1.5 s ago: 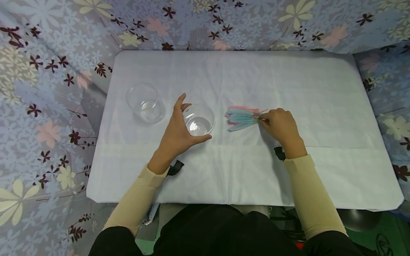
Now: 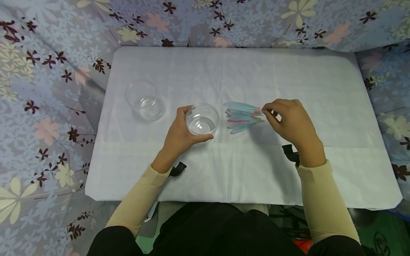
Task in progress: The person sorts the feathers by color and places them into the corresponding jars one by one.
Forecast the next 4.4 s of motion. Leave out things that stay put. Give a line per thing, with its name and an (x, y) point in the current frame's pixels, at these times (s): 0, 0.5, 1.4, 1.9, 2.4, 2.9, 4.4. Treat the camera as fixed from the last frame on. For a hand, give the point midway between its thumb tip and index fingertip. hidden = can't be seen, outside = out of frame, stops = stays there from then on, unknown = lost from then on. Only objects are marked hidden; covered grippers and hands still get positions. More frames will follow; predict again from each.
light blue feather: (242, 107) (209, 117) (198, 124) (200, 126) (204, 126) stops
right hand: (268, 112) (235, 111) (213, 119) (214, 118) (260, 106) (270, 122) (267, 125)

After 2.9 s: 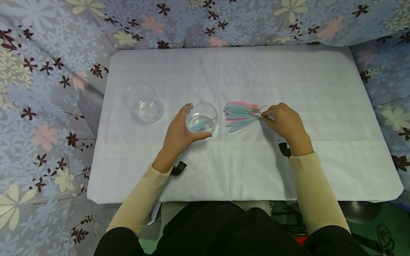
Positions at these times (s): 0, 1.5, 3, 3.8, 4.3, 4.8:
light blue feather: hidden (240, 124) (206, 121) (202, 128) stops
right hand: (267, 119) (264, 122) (228, 115) (214, 124) (268, 117) (263, 124)

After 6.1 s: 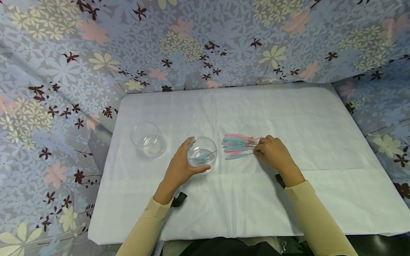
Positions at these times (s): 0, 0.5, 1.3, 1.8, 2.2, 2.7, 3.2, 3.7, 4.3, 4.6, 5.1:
light blue feather: (238, 156) (239, 155) (237, 148) (204, 155) (203, 156) (202, 157) (203, 158) (203, 158) hidden hidden hidden
right hand: (259, 153) (260, 154) (259, 148) (227, 145) (217, 150) (212, 153) (238, 139) (261, 149) stops

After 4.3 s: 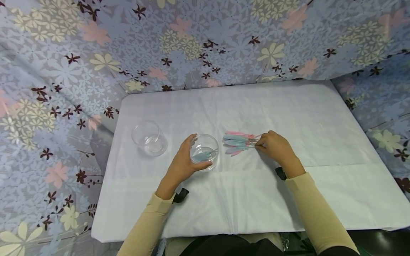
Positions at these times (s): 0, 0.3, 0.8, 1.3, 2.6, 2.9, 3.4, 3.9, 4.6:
light blue feather: hidden (238, 150) (239, 147) (237, 145) (206, 146) (206, 145) (201, 152) (203, 154) hidden
right hand: (261, 148) (261, 149) (261, 149) (261, 149) (234, 145) (234, 143) (216, 148) (242, 132) (253, 146)

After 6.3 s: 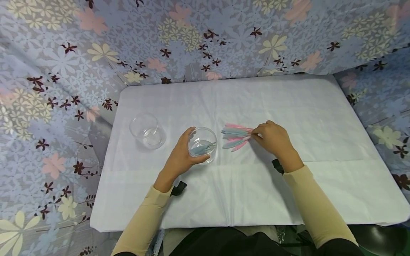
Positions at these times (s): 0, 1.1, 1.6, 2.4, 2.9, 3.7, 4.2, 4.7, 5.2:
light blue feather: (235, 133) (201, 148) (200, 147) (203, 148) hidden hidden hidden hidden hidden
right hand: (256, 136) (215, 141) (210, 140) (238, 121) (256, 135) (251, 142) (254, 137) stops

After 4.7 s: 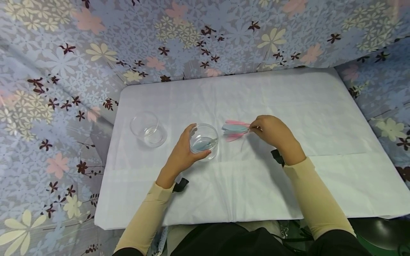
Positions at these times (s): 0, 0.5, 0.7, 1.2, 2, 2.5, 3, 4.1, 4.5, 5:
light blue feather: (234, 129) (235, 129) (234, 128) (210, 133) (199, 143) (202, 144) hidden hidden hidden hidden
light blue feather: hidden hidden hidden hidden hidden (234, 128) (235, 129) (234, 127) (218, 124) (202, 136)
right hand: (255, 131) (257, 133) (255, 130) (231, 131) (211, 140) (249, 128) (253, 133) (255, 130) (245, 124) (224, 130)

